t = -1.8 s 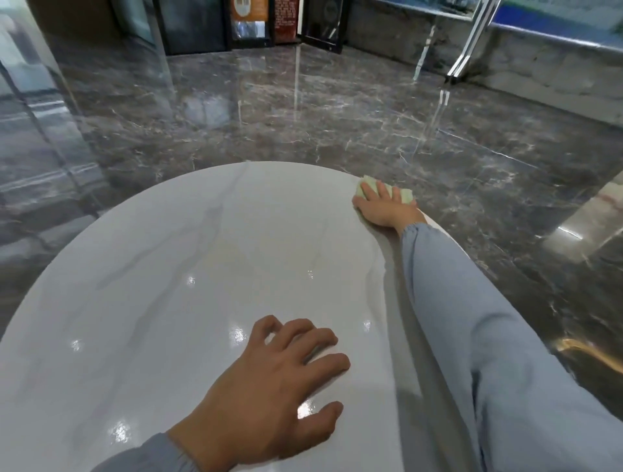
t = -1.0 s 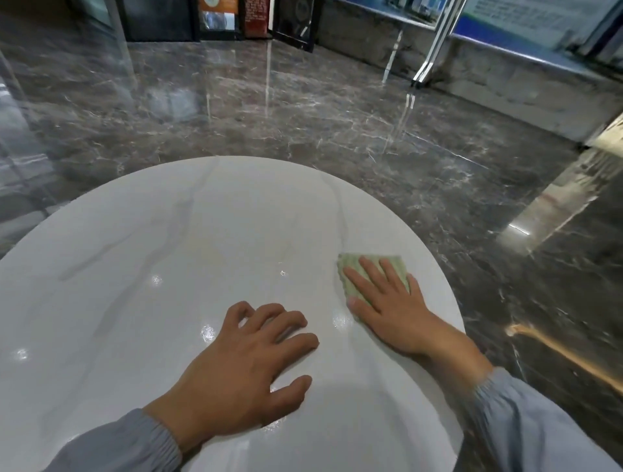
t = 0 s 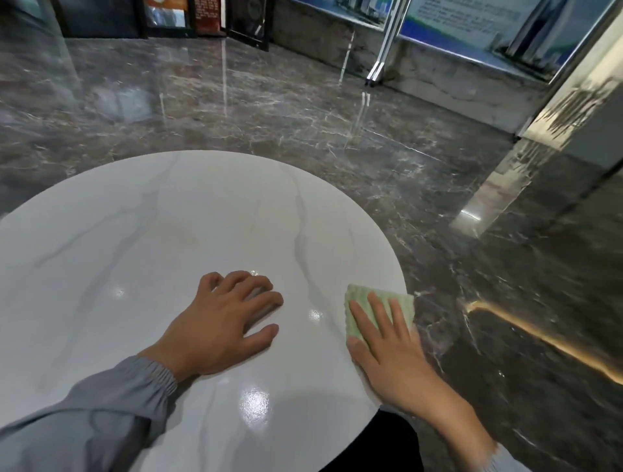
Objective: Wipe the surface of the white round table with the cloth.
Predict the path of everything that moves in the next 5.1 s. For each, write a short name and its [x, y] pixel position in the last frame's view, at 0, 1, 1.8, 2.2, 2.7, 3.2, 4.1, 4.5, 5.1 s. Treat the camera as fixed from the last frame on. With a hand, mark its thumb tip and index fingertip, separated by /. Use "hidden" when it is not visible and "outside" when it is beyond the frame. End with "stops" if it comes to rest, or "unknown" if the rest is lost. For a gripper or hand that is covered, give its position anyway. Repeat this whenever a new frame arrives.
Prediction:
light green cleaning cloth: [380, 312] [371, 235] [381, 311] [384, 286] [370, 347] [382, 322] [381, 284] [349, 390] [379, 302]
right hand: [354, 337]/[354, 301] [345, 241]/[353, 225] [351, 321]/[359, 290] [370, 299]/[367, 287] [340, 366]/[357, 325] [351, 335]/[360, 301] [353, 294]/[358, 267] [309, 435]/[314, 366] [352, 314]/[354, 282]

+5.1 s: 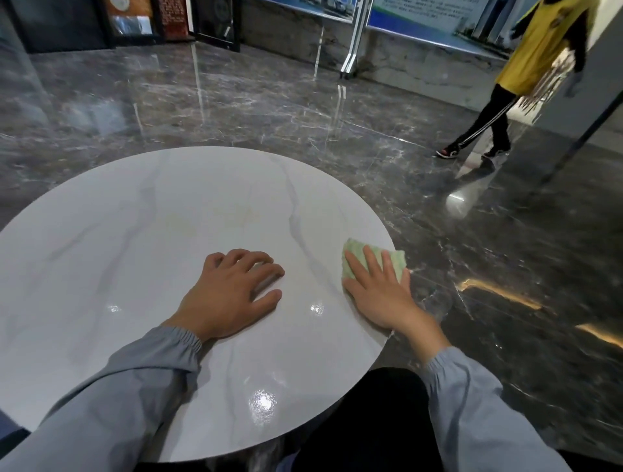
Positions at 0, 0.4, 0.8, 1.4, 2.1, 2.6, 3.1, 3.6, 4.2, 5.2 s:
light green cleaning cloth: [373, 264] [336, 333] [354, 233] [314, 323] [326, 258] [319, 276] [310, 207] [309, 201] [301, 320] [254, 322]
left hand: [276, 290]/[279, 272] [276, 290]/[279, 273] [277, 289]/[279, 271] [271, 283]/[273, 269] [271, 283]/[273, 270] [271, 282]/[276, 268] [271, 282]/[273, 268] [271, 283]/[272, 268] [219, 291]/[224, 284] [149, 345]/[146, 338]
right hand: [349, 277]/[348, 250] [310, 368]/[303, 317] [330, 245]/[332, 223] [295, 361]/[283, 312] [305, 278]/[300, 248] [295, 300]/[291, 263] [287, 216]/[290, 198] [288, 212]/[288, 194] [277, 362]/[264, 316] [228, 361]/[217, 311]

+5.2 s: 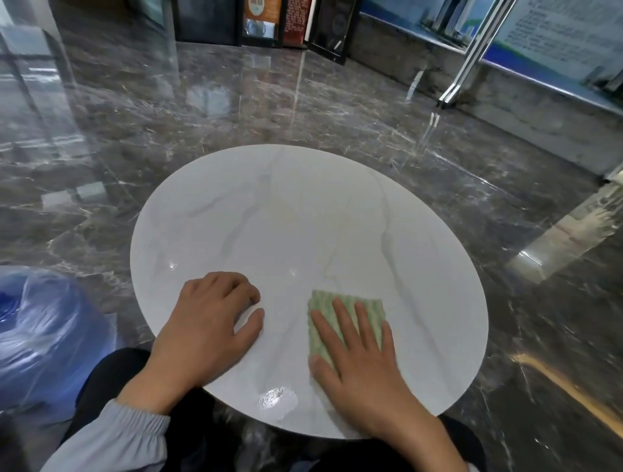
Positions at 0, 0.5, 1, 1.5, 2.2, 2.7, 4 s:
light green cleaning cloth: [347, 325] [334, 311] [323, 278] [323, 362] [297, 269] [312, 326] [281, 203]
left hand: [256, 313]/[251, 306] [254, 313]/[252, 307] [253, 311]/[251, 306] [251, 309]/[250, 306] [247, 305]/[247, 304] stops
right hand: [316, 352]/[316, 304] [300, 341]/[300, 298] [294, 294]/[296, 258] [290, 419]/[288, 366] [266, 286]/[266, 250] [276, 362]/[268, 311] [255, 214]/[259, 194]

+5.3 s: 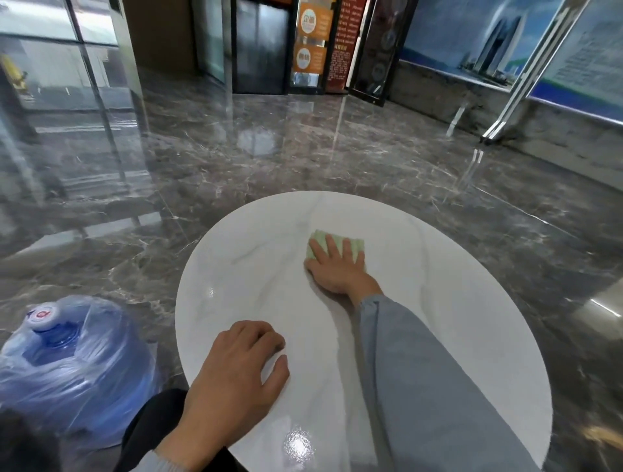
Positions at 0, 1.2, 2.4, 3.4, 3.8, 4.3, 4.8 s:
light green cleaning cloth: [336, 250] [262, 273] [266, 278] [359, 313] [367, 306] [481, 327] [319, 350]
left hand: [281, 360]/[280, 354] [276, 359]/[278, 352] [252, 337]/[248, 335] [259, 342]/[256, 341] [258, 344]/[255, 343] [261, 349]/[257, 352] [261, 352]/[254, 352]
right hand: [309, 260]/[314, 240] [239, 298]/[233, 270] [251, 291]/[243, 268] [327, 318]/[329, 293] [351, 302]/[358, 277] [463, 319]/[474, 301] [298, 356]/[302, 314]

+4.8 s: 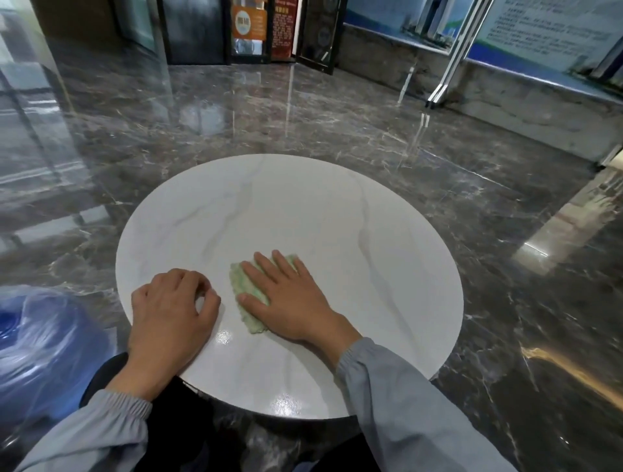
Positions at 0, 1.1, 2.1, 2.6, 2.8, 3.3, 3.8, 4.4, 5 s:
light green cleaning cloth: [265, 290] [325, 309] [406, 327] [322, 378] [298, 383] [336, 269] [257, 272] [174, 301] [149, 277]
left hand: [206, 295]/[201, 298] [203, 293]/[201, 298] [204, 294]/[201, 297] [208, 294]/[203, 297] [208, 294]/[203, 297] [199, 285]/[198, 284] [159, 244]/[157, 235] [98, 232]/[120, 218] [95, 243]/[120, 222]
right hand: [244, 296]/[246, 262] [309, 315]/[308, 278] [389, 328]/[388, 293] [298, 400]/[290, 345] [276, 407]/[269, 352] [319, 270]/[321, 245] [242, 277]/[237, 247] [163, 317]/[141, 281] [128, 288]/[112, 257]

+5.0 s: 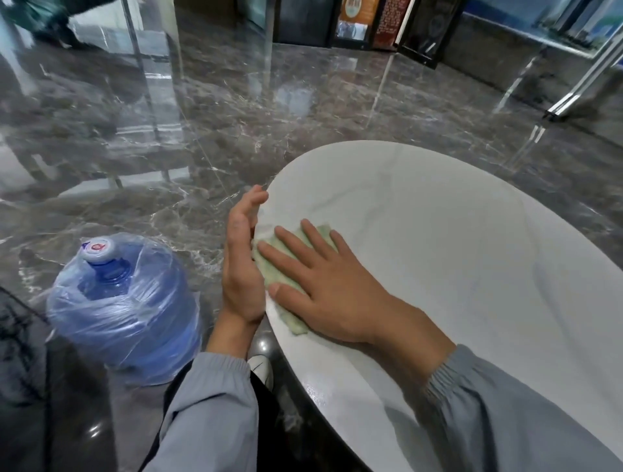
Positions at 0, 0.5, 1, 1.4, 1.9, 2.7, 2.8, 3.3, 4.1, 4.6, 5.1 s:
light green cleaning cloth: [295, 273] [385, 393] [289, 248] [376, 401] [291, 274] [422, 210] [452, 211] [460, 212] [419, 183] [515, 206] [290, 169]
left hand: [244, 218]/[270, 198] [249, 218]/[275, 197] [245, 222]/[269, 204] [250, 219]/[269, 200] [235, 227]/[253, 206] [330, 213]/[317, 194] [335, 213]/[323, 198] [332, 217]/[323, 217] [331, 222]/[320, 222] [336, 227]/[323, 224] [332, 229]/[322, 222]
right hand: [273, 283]/[258, 238] [351, 426]/[329, 354] [261, 256]/[257, 220] [350, 433]/[330, 359] [262, 282]/[252, 237] [413, 204]/[419, 186] [444, 206]/[452, 191] [447, 208]/[454, 196] [405, 180]/[409, 167] [498, 203]/[504, 195] [277, 180]/[266, 169]

